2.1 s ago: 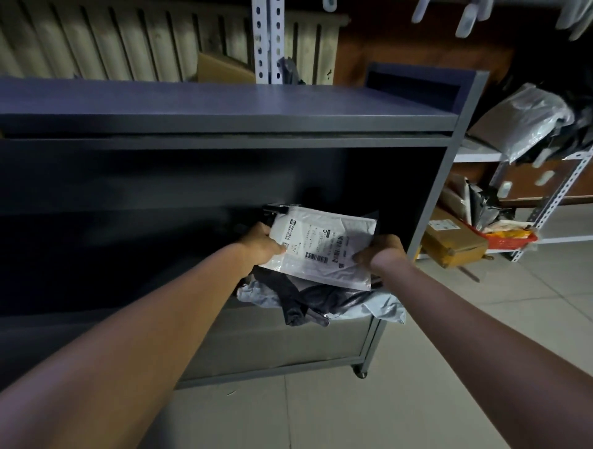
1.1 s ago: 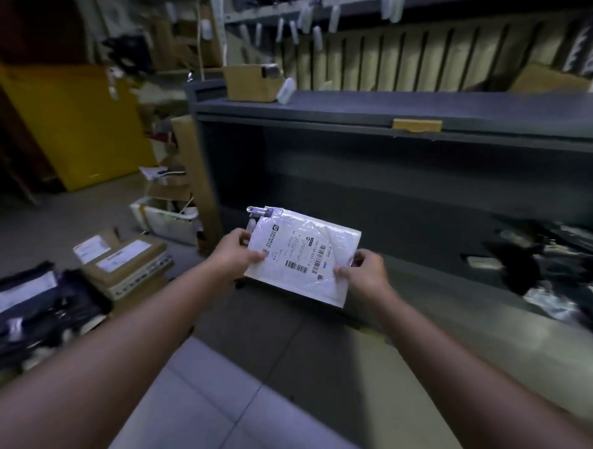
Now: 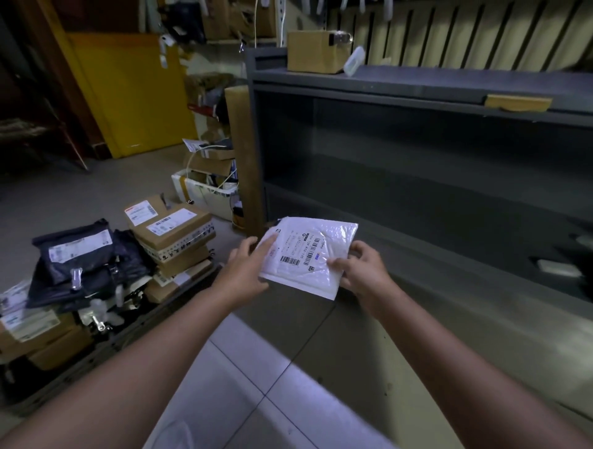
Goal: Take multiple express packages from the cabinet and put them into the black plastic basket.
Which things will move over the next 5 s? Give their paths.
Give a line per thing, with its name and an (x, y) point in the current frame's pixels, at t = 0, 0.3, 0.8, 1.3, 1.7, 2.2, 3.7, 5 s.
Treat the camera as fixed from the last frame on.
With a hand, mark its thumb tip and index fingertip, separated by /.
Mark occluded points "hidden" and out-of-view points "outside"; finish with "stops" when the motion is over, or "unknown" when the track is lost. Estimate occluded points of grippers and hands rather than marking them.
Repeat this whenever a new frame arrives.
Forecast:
white bubble mailer: (308, 256) (309, 246) (277, 235) (278, 246) (274, 239) (269, 257) (67, 224) (77, 251)
left hand: (264, 282)/(275, 233) (267, 256)/(283, 241) (261, 244)/(261, 243) (260, 243)/(264, 241) (248, 247)/(249, 231) (255, 236)/(253, 236) (27, 225)/(21, 215) (43, 244)/(39, 237)
right hand: (329, 263)/(333, 250) (321, 236)/(320, 239) (334, 260)/(316, 232) (318, 255)/(309, 233) (308, 234)/(306, 247) (299, 245)/(297, 252) (90, 208)/(88, 208) (104, 233)/(112, 233)

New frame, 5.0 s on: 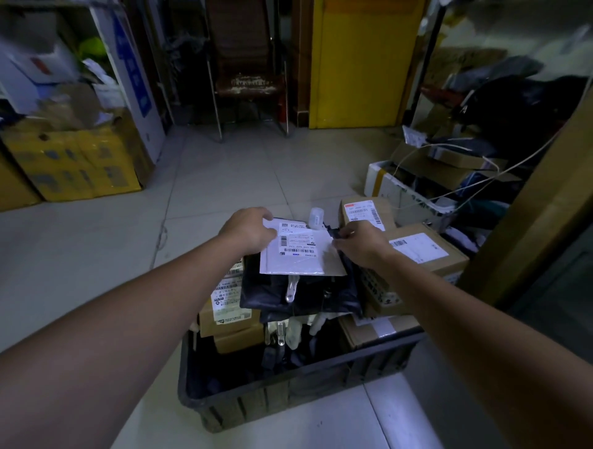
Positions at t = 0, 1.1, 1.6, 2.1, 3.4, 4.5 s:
left hand: (274, 228)/(270, 216) outside unknown

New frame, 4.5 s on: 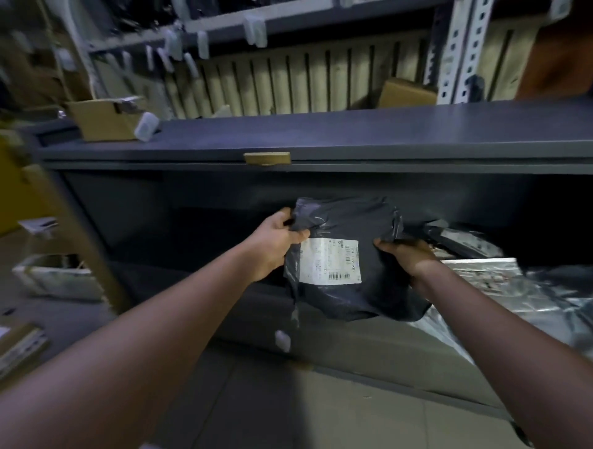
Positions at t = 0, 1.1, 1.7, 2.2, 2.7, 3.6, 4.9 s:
dark gray plastic mailer bag: (350, 258) (123, 359) (123, 370) (105, 366) (96, 352) (106, 373) (89, 393)
left hand: (308, 235)/(310, 218) (6, 380)/(2, 359) (38, 415)/outside (37, 377)/(46, 356) (6, 373)/(15, 363) outside/(10, 369) outside/(7, 367)
right hand: (368, 240)/(374, 244) (131, 338)/(131, 336) (114, 352)/(101, 353) (91, 361)/(94, 321) (152, 361)/(84, 345) (128, 369)/(102, 359) (77, 381)/(70, 365)

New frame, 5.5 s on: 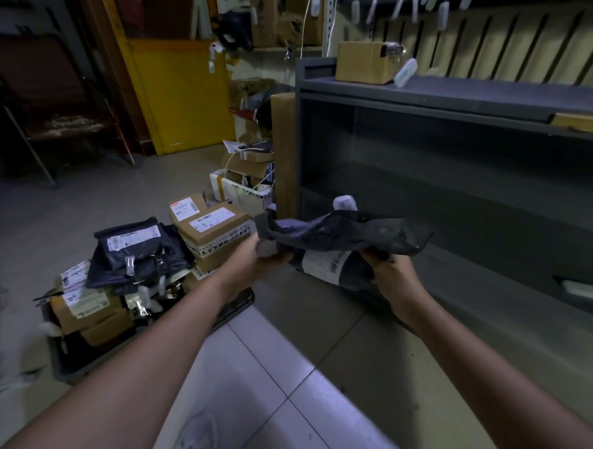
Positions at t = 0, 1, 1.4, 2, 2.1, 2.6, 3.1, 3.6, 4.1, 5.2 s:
dark gray plastic mailer bag: (343, 245) (314, 249) (292, 255) (178, 221) (164, 220) (115, 218) (126, 238) (137, 246) stops
left hand: (285, 253)/(288, 233) (276, 234)/(277, 232) (256, 250)/(252, 233) (144, 224)/(137, 208) (128, 222)/(121, 209) (79, 221)/(73, 209) (94, 239)/(89, 230) (107, 243)/(103, 236) (88, 234)/(77, 244) (556, 244)/(544, 238)
right hand: (361, 244)/(354, 234) (340, 262)/(346, 243) (321, 259)/(325, 233) (210, 212)/(212, 190) (195, 208)/(195, 187) (143, 204)/(143, 188) (145, 220)/(147, 213) (154, 228)/(162, 224) (157, 218)/(166, 210) outside

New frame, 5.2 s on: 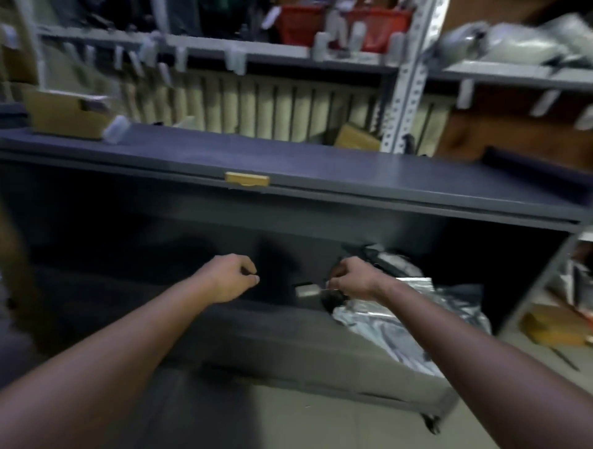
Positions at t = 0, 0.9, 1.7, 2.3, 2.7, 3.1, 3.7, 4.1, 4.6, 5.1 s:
glossy white mailer with red logo: (400, 295) (410, 295) (405, 274) (360, 265) (279, 265) (103, 299) outside outside outside outside
left hand: (259, 276)/(257, 270) (395, 319)/(380, 293) (383, 275)/(366, 241) (342, 257)/(339, 249) (256, 268)/(262, 255) (97, 304)/(97, 295) outside outside outside outside
right hand: (327, 285)/(334, 288) (436, 304)/(439, 304) (420, 275)/(419, 264) (374, 245)/(371, 232) (295, 249)/(301, 246) (142, 304)/(140, 289) (36, 364)/(69, 335) (43, 362)/(50, 352) (35, 366)/(50, 348) (56, 341)/(35, 349)

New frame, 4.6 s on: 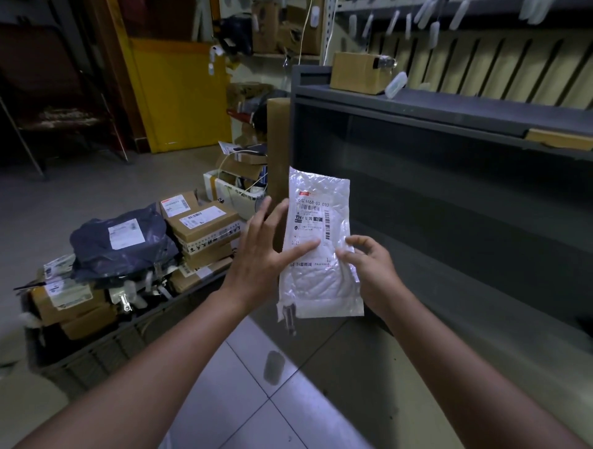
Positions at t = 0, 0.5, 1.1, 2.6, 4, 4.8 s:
glossy white mailer with red logo: (319, 243) (318, 241) (295, 243) (280, 232) (172, 222) (105, 215)
left hand: (301, 272)/(312, 237) (286, 245)/(289, 240) (276, 235)/(280, 235) (282, 252)/(282, 250) (154, 236)/(154, 237) (93, 225)/(86, 231)
right hand: (336, 248)/(342, 241) (346, 238)/(333, 238) (320, 246)/(317, 244) (315, 241)/(312, 237) (189, 226)/(192, 223) (122, 218)/(132, 218)

